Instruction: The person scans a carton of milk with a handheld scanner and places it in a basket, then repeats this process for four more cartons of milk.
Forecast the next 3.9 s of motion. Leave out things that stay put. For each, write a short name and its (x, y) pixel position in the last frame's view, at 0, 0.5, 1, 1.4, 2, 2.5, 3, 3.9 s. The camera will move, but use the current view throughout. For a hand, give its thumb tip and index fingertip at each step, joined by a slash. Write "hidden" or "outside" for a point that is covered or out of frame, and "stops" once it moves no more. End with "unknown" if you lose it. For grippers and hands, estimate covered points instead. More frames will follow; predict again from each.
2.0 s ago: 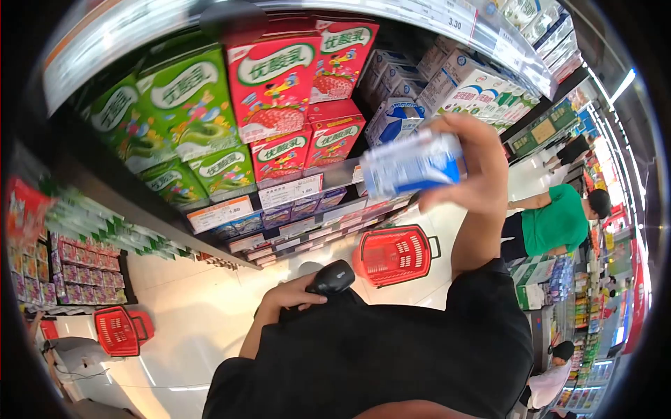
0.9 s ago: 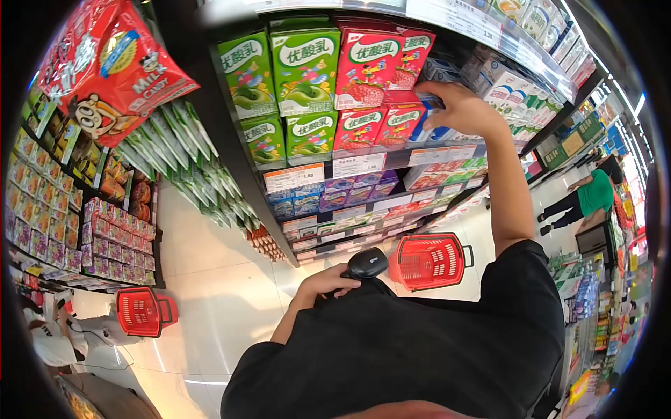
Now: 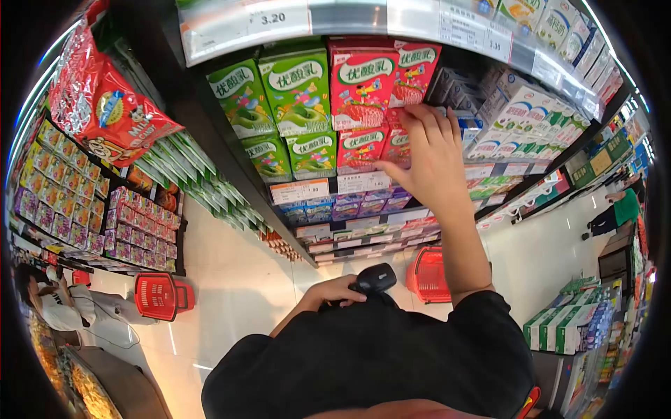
black handheld barcode scanner: (375, 278) (368, 275) (369, 269) (350, 253) (352, 256) (365, 260) (369, 264) (367, 267)
pink strawberry milk carton: (398, 142) (397, 142) (423, 147) (420, 265) (411, 257) (413, 247) stops
left hand: (365, 299)/(368, 294) (359, 299)/(361, 291) (360, 292)/(362, 288) (344, 274)/(348, 271) (343, 275)/(356, 262) (355, 280)/(358, 269) (359, 280)/(360, 255) (357, 285)/(359, 259)
right hand: (384, 163)/(405, 115) (397, 159)/(400, 110) (432, 162)/(445, 120) (406, 253)/(394, 247) (427, 238)/(396, 238) (433, 232)/(412, 228) (444, 232)/(423, 229) (448, 235)/(426, 230)

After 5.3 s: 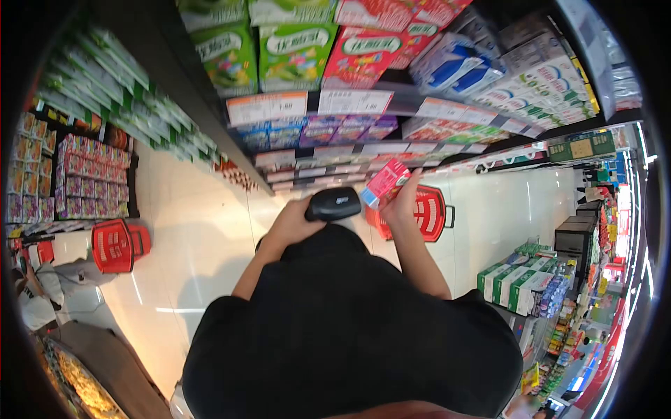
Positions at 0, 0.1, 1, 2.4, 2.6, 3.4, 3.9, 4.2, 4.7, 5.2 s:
pink strawberry milk carton: (386, 182) (382, 182) (425, 58) hidden (408, 63) stops
pink strawberry milk carton: (375, 12) (375, 12) (375, 12) (439, 37) (511, 180) (384, 188) (392, 180) stops
left hand: (324, 223)/(325, 194) (325, 223)/(326, 197) (321, 224)/(322, 190) (318, 225)/(319, 200) (319, 224)/(320, 200) (324, 227)/(330, 210) (330, 221)/(328, 208) (324, 220)/(323, 200) stops
right hand: (422, 171)/(396, 165) (409, 170)/(385, 166) (445, 66)/(460, 29) (395, 45)/(542, 73) (552, 264)/(571, 139) (401, 183)/(382, 172) (424, 171)/(403, 163) stops

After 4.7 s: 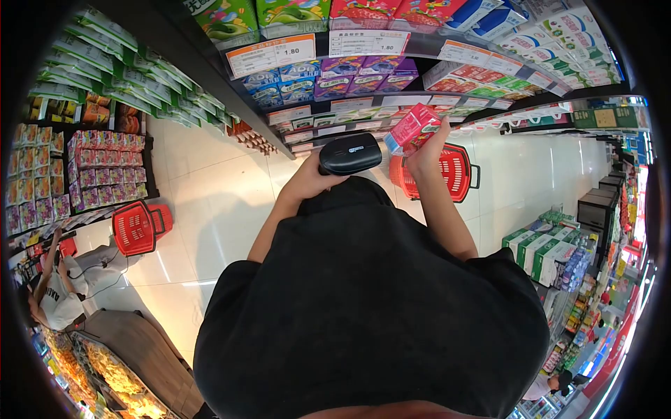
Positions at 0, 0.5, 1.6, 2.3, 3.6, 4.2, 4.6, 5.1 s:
black handheld barcode scanner: (349, 154) (349, 156) (349, 153) (351, 157) (350, 157) (346, 154) (338, 137) (329, 119)
pink strawberry milk carton: (424, 14) (424, 14) (424, 14) (424, 14) (423, 12) (481, 95) (408, 175) (404, 178)
pink strawberry milk carton: (412, 129) (414, 130) (403, 135) (514, 32) outside stops
left hand: (347, 178)/(344, 151) (346, 180)/(345, 153) (346, 175)/(345, 154) (348, 179)/(349, 165) (347, 179)/(347, 165) (345, 174)/(346, 160) (339, 157)/(336, 155) (317, 147)/(332, 136)
right hand: (445, 117)/(421, 109) (448, 117)/(424, 111) (434, 115)/(400, 115) unknown

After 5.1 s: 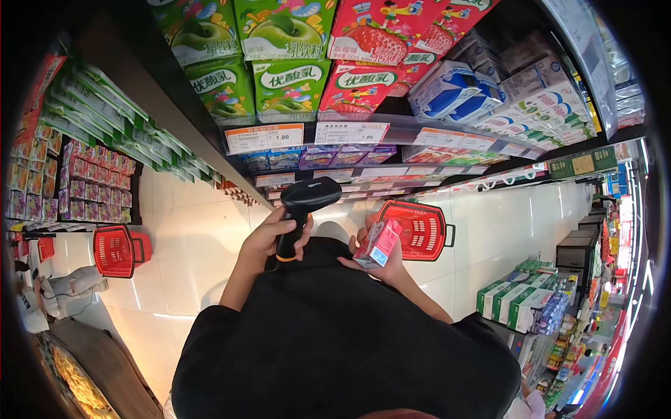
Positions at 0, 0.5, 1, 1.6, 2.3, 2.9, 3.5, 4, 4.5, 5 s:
black handheld barcode scanner: (310, 196) (329, 225) (332, 226) (329, 227) (329, 228) (326, 226) (322, 226) (334, 220) (358, 218) (363, 210)
pink strawberry milk carton: (377, 243) (382, 208) (389, 200) (385, 201) (380, 210) (447, 169) (423, 87) (420, 82) (414, 81) (402, 91)
left hand: (298, 222)/(312, 211) (318, 253)/(322, 233) (321, 252)/(324, 240) (318, 254)/(321, 237) (317, 259)/(324, 240) (316, 254)/(323, 239) (313, 251)/(319, 238) (325, 246)/(326, 240) (350, 239)/(345, 239) (360, 232)/(362, 222)
right hand: (388, 221)/(371, 219) (409, 191)/(382, 188) (418, 184)/(392, 177) (415, 186)/(389, 180) (403, 192)/(371, 191) (432, 176)/(508, 156) (419, 93)/(461, 62) (421, 87)/(450, 65) (429, 100)/(443, 57) (434, 86)/(450, 69)

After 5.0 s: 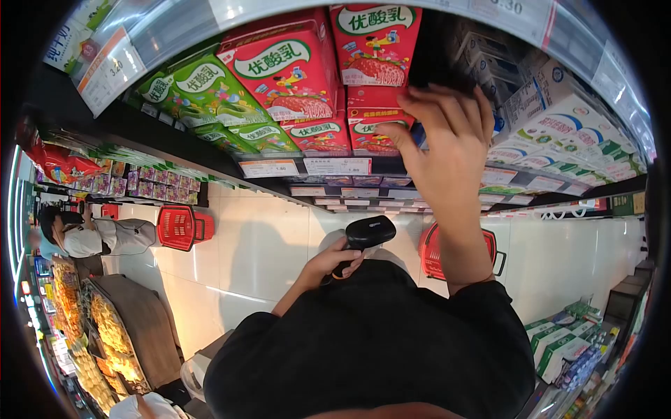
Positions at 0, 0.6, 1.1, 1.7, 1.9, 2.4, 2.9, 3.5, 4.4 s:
black handheld barcode scanner: (370, 231) (375, 225) (379, 230) (374, 220) (385, 224) stops
blue and white milk carton: (418, 134) (418, 134) (434, 135) (427, 224) (434, 214) (436, 208) (435, 207) (434, 204) (472, 182)
left hand: (360, 252)/(370, 242) (364, 246)/(369, 244) (364, 253)/(375, 244) (362, 239)/(368, 233) (371, 248)/(378, 236) (370, 250)/(379, 228) (372, 250)/(383, 222) stops
right hand: (387, 126)/(405, 104) (460, 165)/(481, 128) (444, 158)/(447, 116) (450, 213)/(427, 202) (434, 206)/(436, 201) (426, 203)/(448, 194) (426, 203)/(446, 194) (426, 199)/(446, 188) (433, 251)/(510, 170)

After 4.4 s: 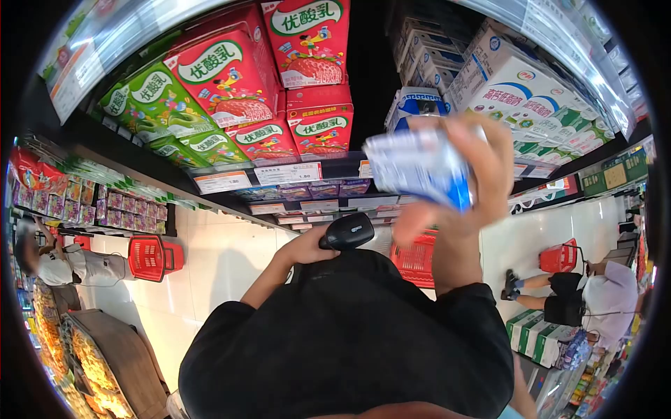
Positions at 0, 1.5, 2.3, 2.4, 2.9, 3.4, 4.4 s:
black handheld barcode scanner: (349, 231) (338, 237) (343, 235) (343, 235) (346, 240) (347, 250) (351, 259)
blue and white milk carton: (421, 168) (368, 124) stops
blue and white milk carton: (417, 109) (417, 109) (407, 238) (393, 236) (386, 238) (391, 231) (392, 236)
left hand: (337, 254)/(346, 230) (328, 260)/(337, 233) (334, 258)/(340, 231) (335, 257)/(340, 231) (335, 259)/(335, 242) (340, 266)/(339, 246) (344, 274)/(341, 258)
right hand: (381, 234)/(446, 128) (393, 156)/(391, 82) (434, 221)/(407, 209) (414, 220)/(393, 216) (404, 224)/(388, 221) (416, 222)/(403, 214) (419, 226)/(401, 219)

